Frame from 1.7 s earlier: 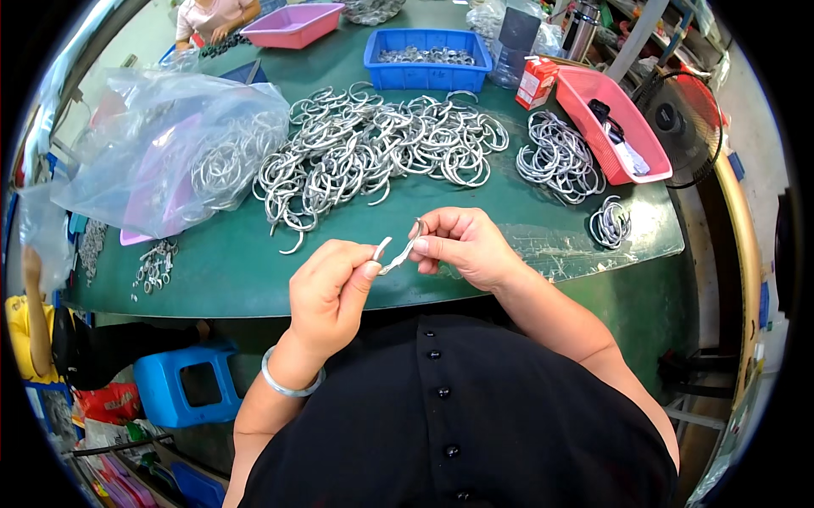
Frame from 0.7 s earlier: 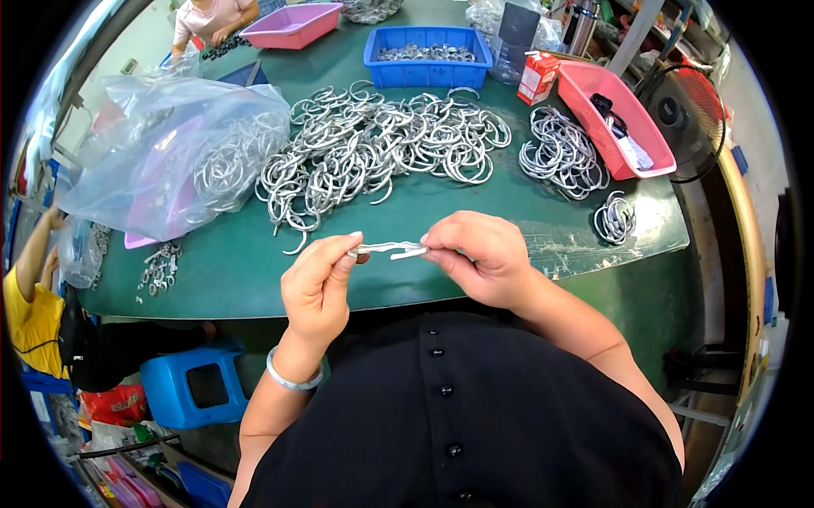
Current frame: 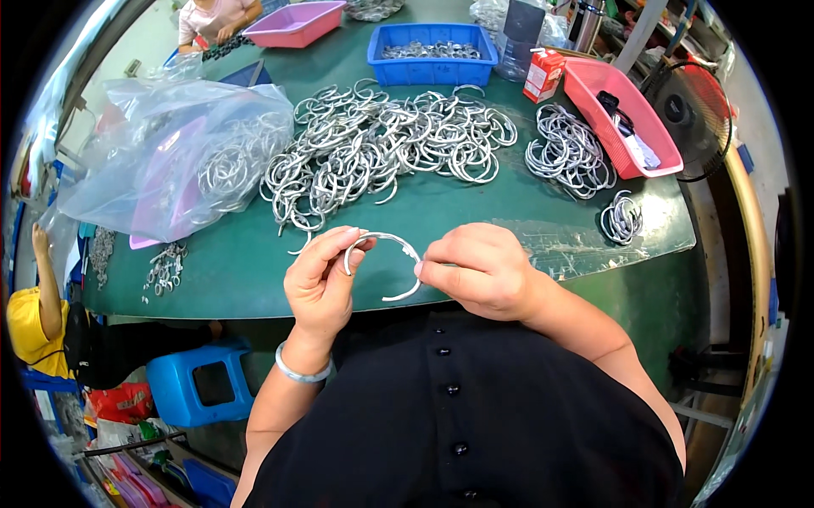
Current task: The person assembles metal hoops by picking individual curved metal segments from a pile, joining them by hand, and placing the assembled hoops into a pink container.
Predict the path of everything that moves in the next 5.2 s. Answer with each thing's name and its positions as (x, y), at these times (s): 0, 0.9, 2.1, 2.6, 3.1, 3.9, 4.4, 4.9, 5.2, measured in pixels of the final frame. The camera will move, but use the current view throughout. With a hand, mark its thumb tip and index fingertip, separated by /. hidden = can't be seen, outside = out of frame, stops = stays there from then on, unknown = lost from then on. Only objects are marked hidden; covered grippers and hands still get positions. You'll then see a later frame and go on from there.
silver open metal hoop: hidden hidden hidden (475, 120) (476, 107) (414, 257) (399, 235) stops
large clear plastic bag of hoops: (183, 157) (183, 157) (186, 158) (205, 140) (182, 159) stops
left hand: (361, 255)/(354, 230) (348, 260)/(353, 251) (148, 102)/(147, 119) outside (252, 112)/(253, 62) (395, 241)/(397, 243) (361, 231)/(372, 231) (355, 233)/(370, 234) (355, 234)/(369, 238)
right hand: (438, 279)/(428, 267) (425, 267)/(432, 251) (479, 137)/(484, 137) (489, 121)/(490, 118) (480, 118)/(477, 124) (421, 229)/(425, 222) (441, 233)/(429, 237) (436, 229)/(428, 239) (435, 227)/(428, 237)

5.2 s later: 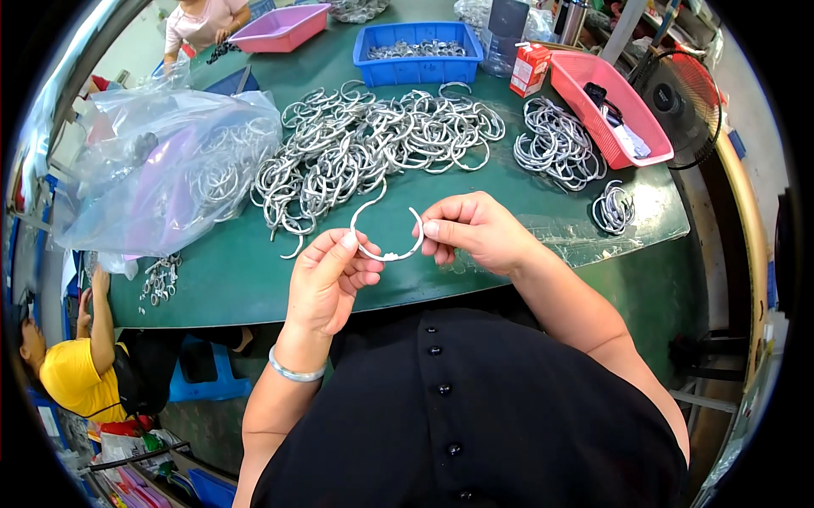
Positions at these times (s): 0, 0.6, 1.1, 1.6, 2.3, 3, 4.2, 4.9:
silver open metal hoop: (387, 234) (389, 230) (391, 231) (386, 244) (380, 253) (375, 262) (410, 242) (70, 146)
left hand: (345, 233)/(360, 236) (354, 236)/(366, 238) (352, 237)/(367, 238) (362, 249)/(367, 231) (366, 253)/(375, 237) (369, 253)/(379, 236) (385, 266)/(382, 254) (74, 175)/(68, 166)
right hand: (426, 223)/(418, 233) (419, 244)/(420, 236) (424, 235)/(421, 235) (427, 254)/(424, 242) (421, 268)/(420, 255) (415, 286)/(411, 273) (433, 239)/(429, 230) (447, 229)/(444, 222)

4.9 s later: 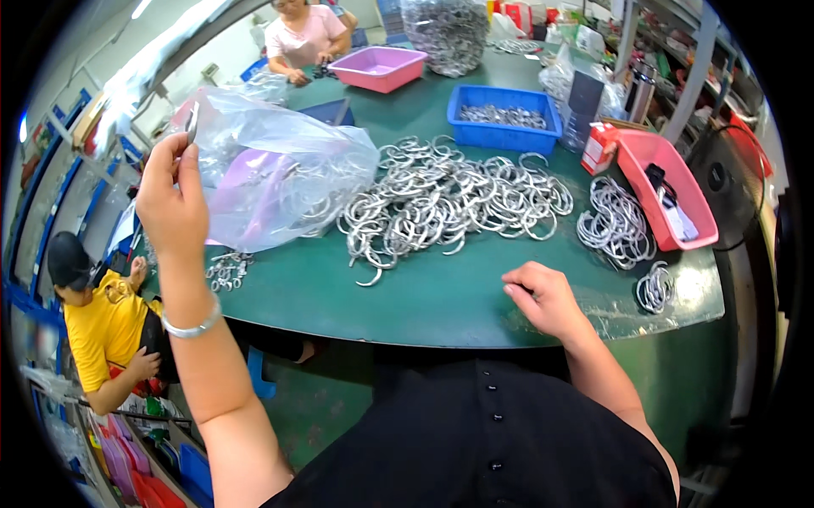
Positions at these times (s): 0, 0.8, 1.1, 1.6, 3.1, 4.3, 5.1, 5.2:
silver open metal hoop: hidden hidden hidden hidden (505, 222) (453, 280) (456, 281) (457, 290)
left hand: (192, 154)/(185, 142) (372, 353)/(371, 353) unknown
right hand: (510, 289)/(509, 282) (490, 243)/(494, 232) (491, 238)/(496, 232) (490, 236)/(493, 230) (523, 210)/(522, 219) (488, 278)/(475, 286) (481, 287)/(476, 292) (482, 288)/(476, 294)

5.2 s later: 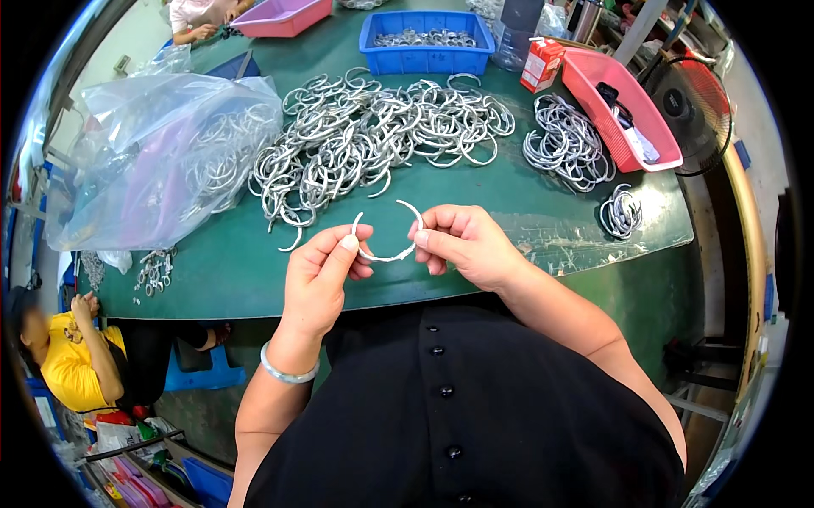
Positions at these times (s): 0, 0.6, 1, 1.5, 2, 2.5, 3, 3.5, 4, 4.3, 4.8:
silver open metal hoop: (387, 236) (409, 246) (403, 241) (374, 254) (375, 251) (375, 251) (371, 263) (70, 169) hidden hidden hidden
silver open metal hoop: hidden hidden hidden hidden hidden hidden hidden hidden (491, 131) (485, 155) (422, 195)
left hand: (349, 235)/(366, 226) (388, 277)/(386, 263) (376, 270)/(373, 257) (348, 249)/(350, 229) (360, 252)/(367, 236) (342, 256)/(336, 251) (336, 263)/(328, 258) (55, 192)/(49, 190) (101, 205)/(94, 187) (354, 250)/(352, 233) (391, 226)/(405, 210)
right hand: (416, 229)/(411, 236) (423, 235)/(407, 226) (425, 234)/(409, 223) (411, 274)/(404, 254) (403, 269)/(403, 249) (430, 261)/(418, 250) (426, 247)/(425, 233) (471, 166)/(477, 161) (489, 137)/(490, 140) (483, 159)/(486, 162) (461, 199)/(453, 190)

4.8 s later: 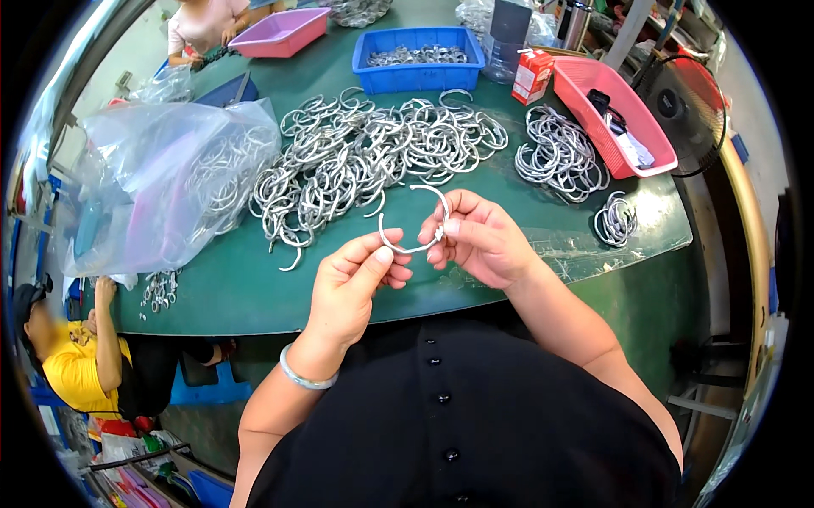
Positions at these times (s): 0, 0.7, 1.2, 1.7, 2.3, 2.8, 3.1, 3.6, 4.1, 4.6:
silver open metal hoop: (413, 221) (393, 239) (398, 250) (414, 262) (392, 273) (373, 278) (371, 271) (179, 273) hidden hidden
left hand: (384, 251)/(398, 235) (354, 250)/(371, 244) (372, 271)/(370, 249) (386, 285)/(383, 264) (372, 279)/(361, 245) (374, 278)/(375, 244) (374, 276)/(377, 250) (165, 282)/(164, 279) (82, 197)/(76, 186) (269, 274)/(268, 264)
right hand: (450, 223)/(443, 215) (437, 234)/(421, 246) (430, 249)/(419, 248) (430, 260)/(420, 251) (428, 279)/(431, 269) (405, 298)/(406, 284) (402, 291)/(403, 280) (436, 226)/(435, 222) (447, 162)/(448, 158) (438, 162)/(439, 154)

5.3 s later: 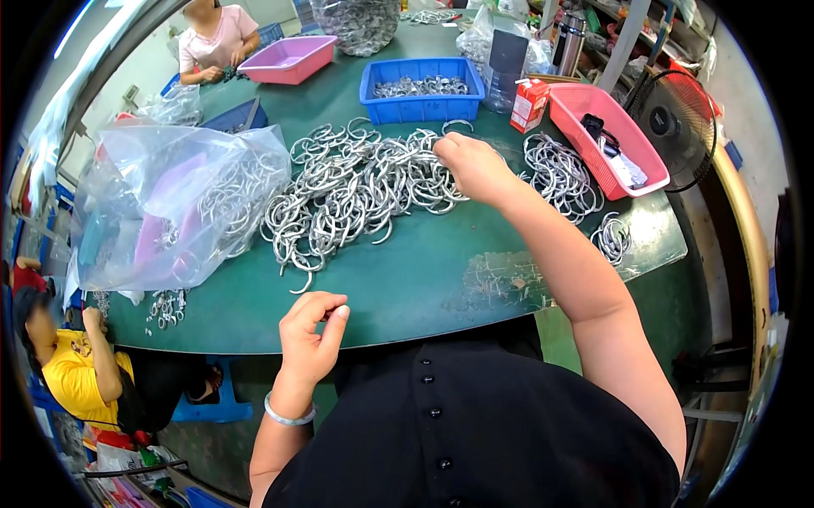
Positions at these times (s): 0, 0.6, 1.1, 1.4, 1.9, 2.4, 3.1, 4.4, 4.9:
silver open metal hoop: hidden (431, 152) (385, 216) (392, 241) (382, 265) (384, 272) (411, 284) (374, 300) (384, 272)
left hand: (343, 308)/(343, 300) (354, 311)/(353, 302) (365, 285)/(368, 262) (366, 272)/(369, 261) (349, 275)/(352, 274) (350, 275)/(353, 276) (391, 312)/(387, 305) (362, 294)/(366, 286) (355, 293)/(363, 281)
right hand: (454, 165)/(442, 154) (440, 154)/(434, 147) (406, 226)/(398, 225) (401, 270)/(392, 262) (421, 267)/(406, 262) (418, 273)/(409, 271) (420, 276)/(407, 273) (401, 320)/(402, 307) (417, 255)/(412, 265)

